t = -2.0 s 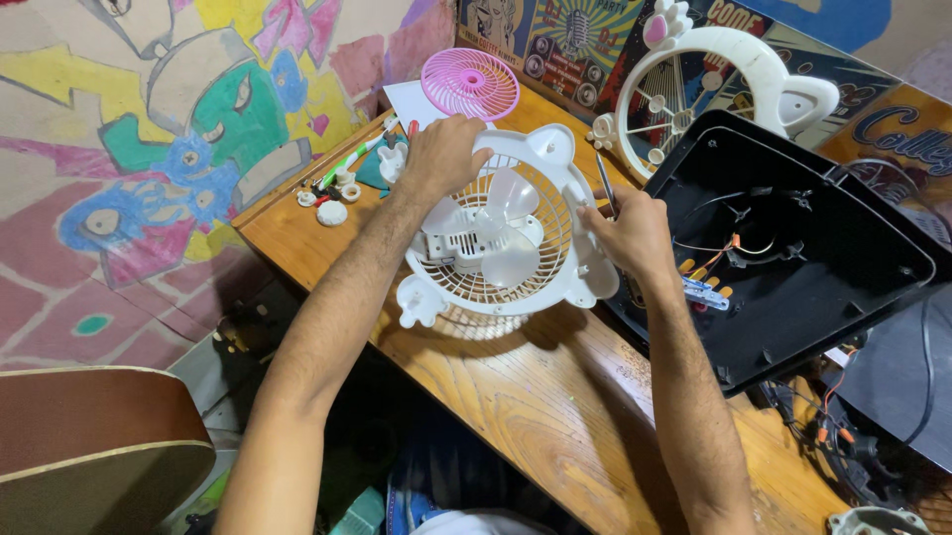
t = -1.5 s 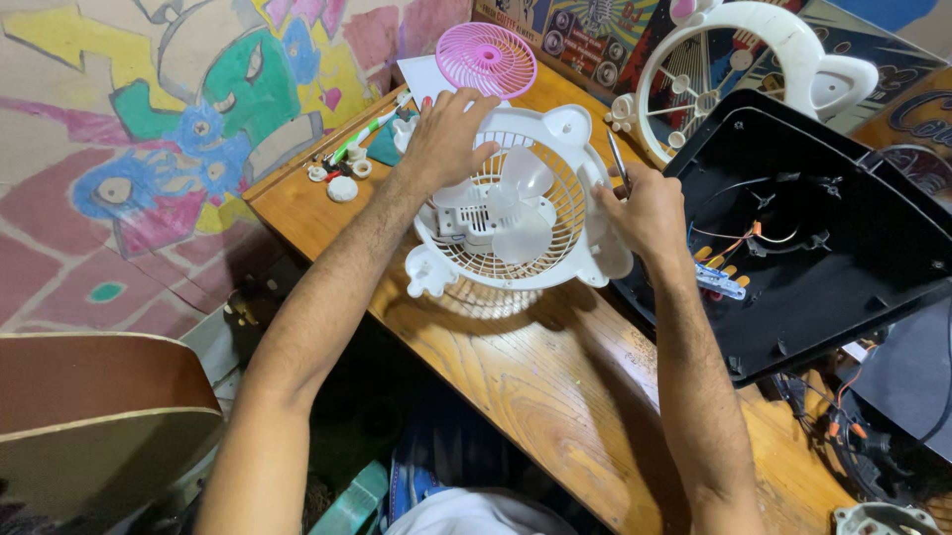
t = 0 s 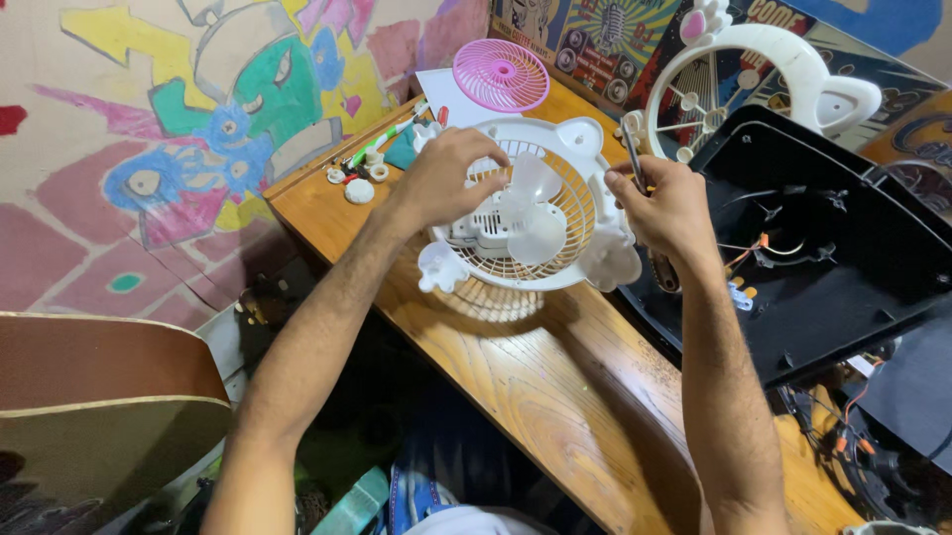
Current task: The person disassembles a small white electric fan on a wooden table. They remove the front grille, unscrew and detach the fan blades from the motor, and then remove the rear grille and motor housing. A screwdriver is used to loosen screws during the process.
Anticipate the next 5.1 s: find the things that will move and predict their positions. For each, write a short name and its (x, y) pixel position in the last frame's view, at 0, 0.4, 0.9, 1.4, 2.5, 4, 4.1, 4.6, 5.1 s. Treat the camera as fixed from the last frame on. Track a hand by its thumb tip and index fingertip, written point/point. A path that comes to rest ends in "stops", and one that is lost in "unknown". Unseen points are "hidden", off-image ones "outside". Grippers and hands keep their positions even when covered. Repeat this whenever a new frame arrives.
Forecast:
screwdriver with flag-patterned handle: (649, 211) (565, 129) (568, 131) (569, 130) (570, 140) (685, 169) (686, 176) (656, 207) (572, 209)
left hand: (503, 184)/(501, 168) (493, 103)/(492, 109) (498, 119)/(501, 124) (501, 117)/(503, 120) (509, 125)/(488, 142) (597, 165)/(602, 153) (592, 161)/(598, 152) (520, 180)/(534, 161) (504, 224)/(534, 202)
right hand: (606, 175)/(614, 171) (529, 111)/(531, 75) (516, 125)/(510, 115) (522, 128)/(512, 116) (538, 140)/(537, 125) (651, 159)/(657, 143) (651, 167)/(656, 153) (629, 201)/(628, 185) (567, 214)/(565, 209)

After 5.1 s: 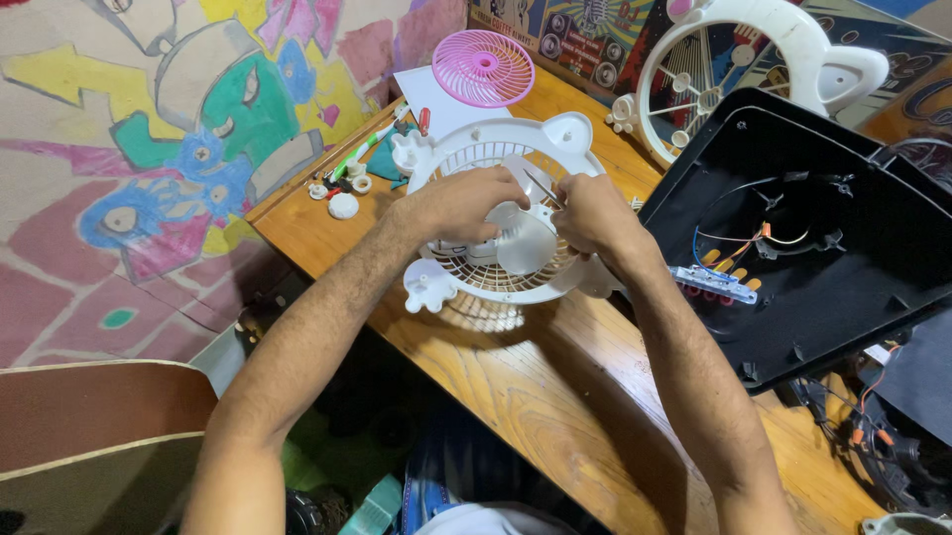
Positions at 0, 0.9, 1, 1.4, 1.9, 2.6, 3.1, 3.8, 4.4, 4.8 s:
screwdriver with flag-patterned handle: (565, 213) (571, 223) stops
right hand: (560, 219)/(557, 212) (547, 213)/(546, 209) (551, 210)/(553, 208) (551, 208)/(558, 207) (545, 219)/(557, 214) (551, 214)/(557, 213) (550, 207)/(557, 213) stops

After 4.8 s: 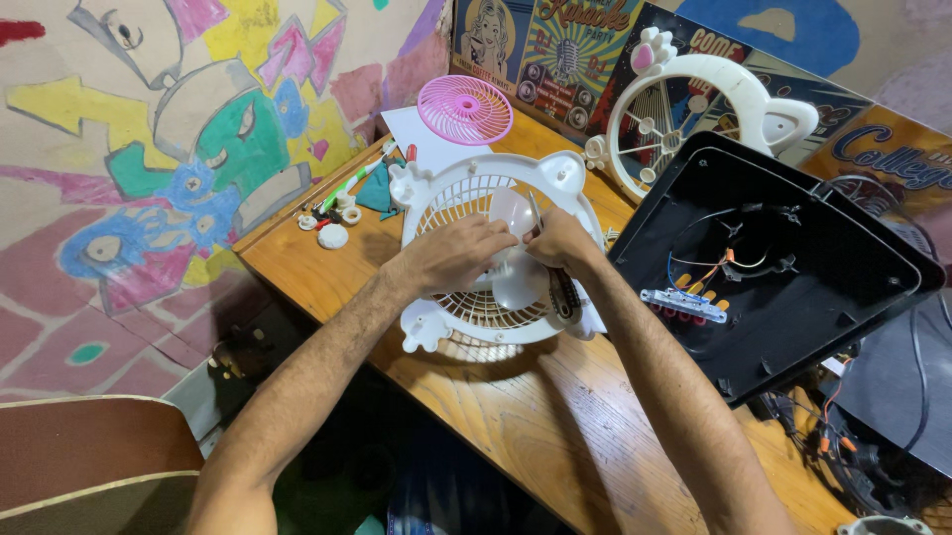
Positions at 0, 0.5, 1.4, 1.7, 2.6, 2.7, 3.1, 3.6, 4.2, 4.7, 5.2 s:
screwdriver with flag-patterned handle: (553, 260) (554, 264) (558, 264) (561, 263) (583, 290) (593, 302) (615, 390) (607, 375) (605, 371) (591, 374) (591, 374)
translucent fan blade: (512, 250) (511, 253) (509, 253) (511, 251) (502, 238) (502, 238) (502, 238) (502, 238) (502, 238) (502, 238) (495, 235)
left hand: (495, 273)/(515, 243) (495, 273)/(514, 243) (496, 269)/(517, 241) (496, 268)/(516, 240) (533, 303)/(536, 279) (532, 311)/(531, 288) (547, 356)/(544, 343) (562, 389)/(561, 382) (563, 390)/(557, 383) (497, 286)/(492, 275) (476, 275)/(471, 268)
right hand: (526, 242)/(532, 247) (528, 247)/(529, 250) (527, 245)/(533, 245) (530, 229)/(548, 246) (564, 286)/(562, 264) (575, 305)/(575, 292) (581, 396)/(571, 375) (570, 382)/(553, 364) (565, 376)/(559, 363) (542, 298)/(545, 282) (496, 262)/(489, 216)

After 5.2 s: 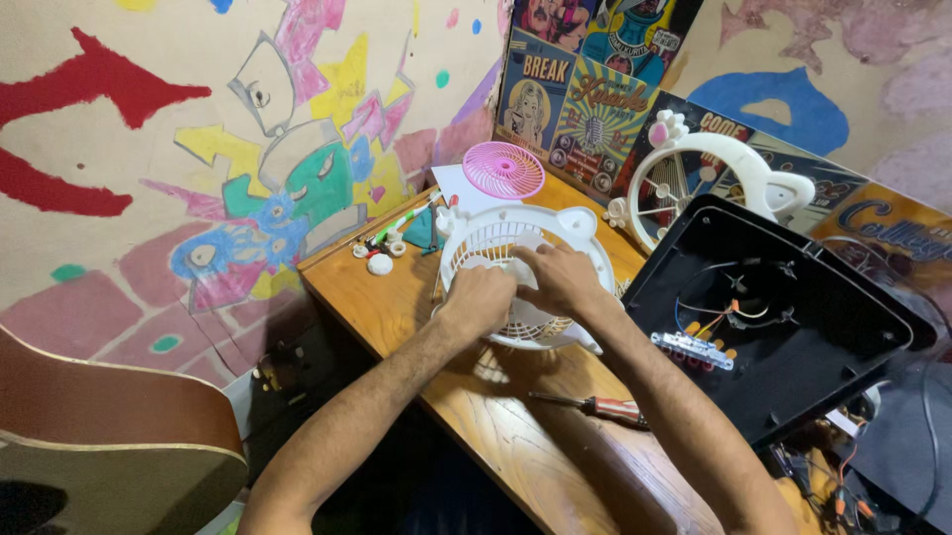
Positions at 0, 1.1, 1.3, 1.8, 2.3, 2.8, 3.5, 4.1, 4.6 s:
translucent fan blade: (519, 270) (515, 280) (517, 280) (519, 281) (519, 278) (523, 283) (504, 195) (452, 157) (449, 171)
left hand: (499, 304)/(495, 298) (495, 299)/(493, 303) (495, 303)/(494, 306) (496, 303)/(496, 304) (498, 294)/(497, 298) (501, 305)/(501, 309) (510, 296)/(504, 298) (422, 142)/(417, 144) (424, 164)/(418, 157)
right hand: (518, 293)/(515, 253) (508, 292)/(512, 271) (510, 289)/(507, 274) (511, 290)/(506, 275) (510, 289)/(512, 277) (516, 289)/(522, 278) (513, 220)/(505, 185) (461, 170)/(456, 141) (457, 187)/(457, 164)

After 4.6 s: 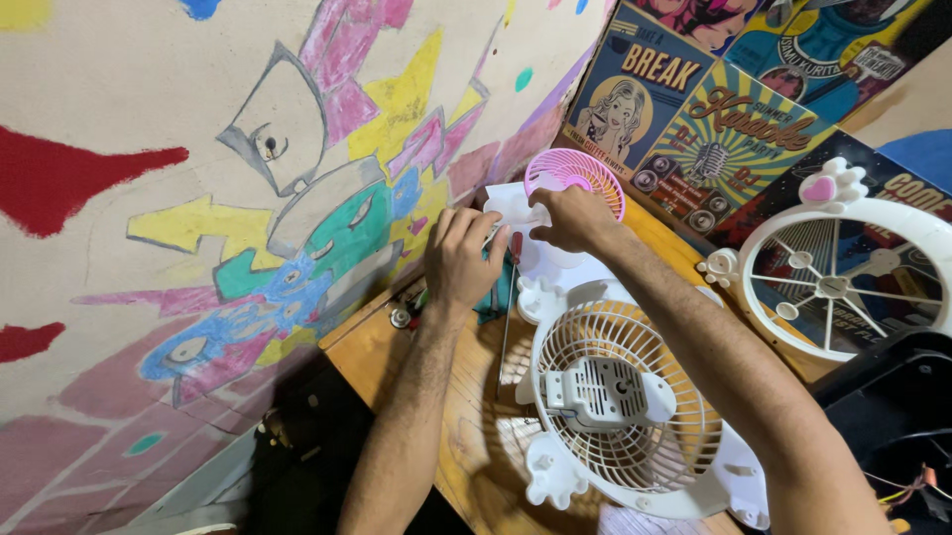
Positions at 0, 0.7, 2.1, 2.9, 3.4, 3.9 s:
translucent fan blade: (522, 213) (518, 220) (533, 233) stops
left hand: (506, 229)/(498, 218) (519, 251)/(514, 233) (607, 408)/(618, 371) (674, 484)/(679, 449) outside outside
right hand: (533, 237)/(534, 203) (533, 243)/(535, 213) (642, 401)/(632, 373) outside outside outside

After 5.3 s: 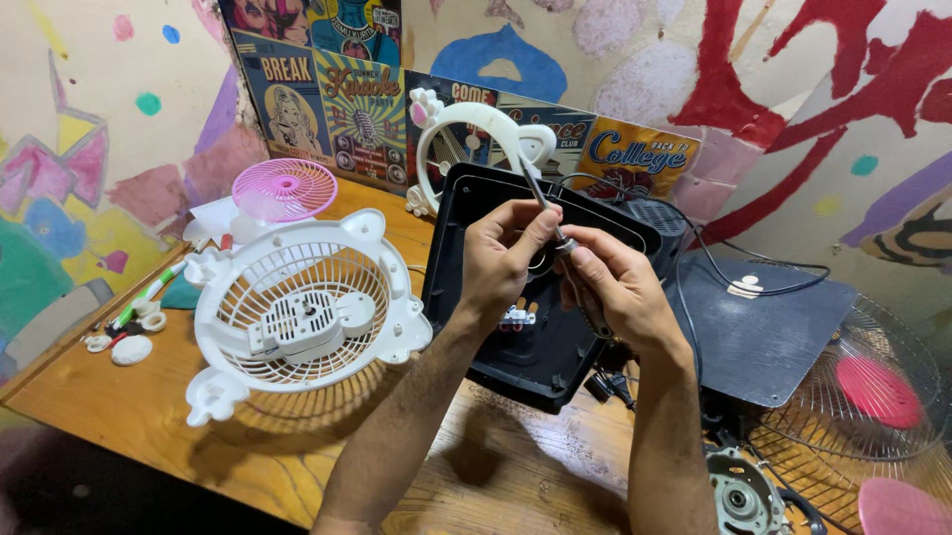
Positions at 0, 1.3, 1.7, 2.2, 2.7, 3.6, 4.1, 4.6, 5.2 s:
screwdriver with flag-patterned handle: (567, 250) (579, 279) (567, 286) (559, 279) (493, 255) (360, 287) (342, 282) (332, 287) (328, 287)
left hand: (546, 214)/(553, 209) (528, 257)/(526, 261) (546, 284)/(543, 276) (527, 280)/(533, 265) (436, 274)/(435, 263) (322, 354)/(339, 309) (323, 355)/(340, 309) (320, 356)/(340, 317) (321, 357)/(338, 322)
right hand: (576, 253)/(556, 238) (573, 303)/(563, 269) (555, 300)/(569, 265) (560, 297)/(569, 266) (544, 243)/(542, 225) (368, 263)/(383, 235) (351, 271)/(355, 240) (325, 260)/(343, 241) (311, 280)/(344, 254)

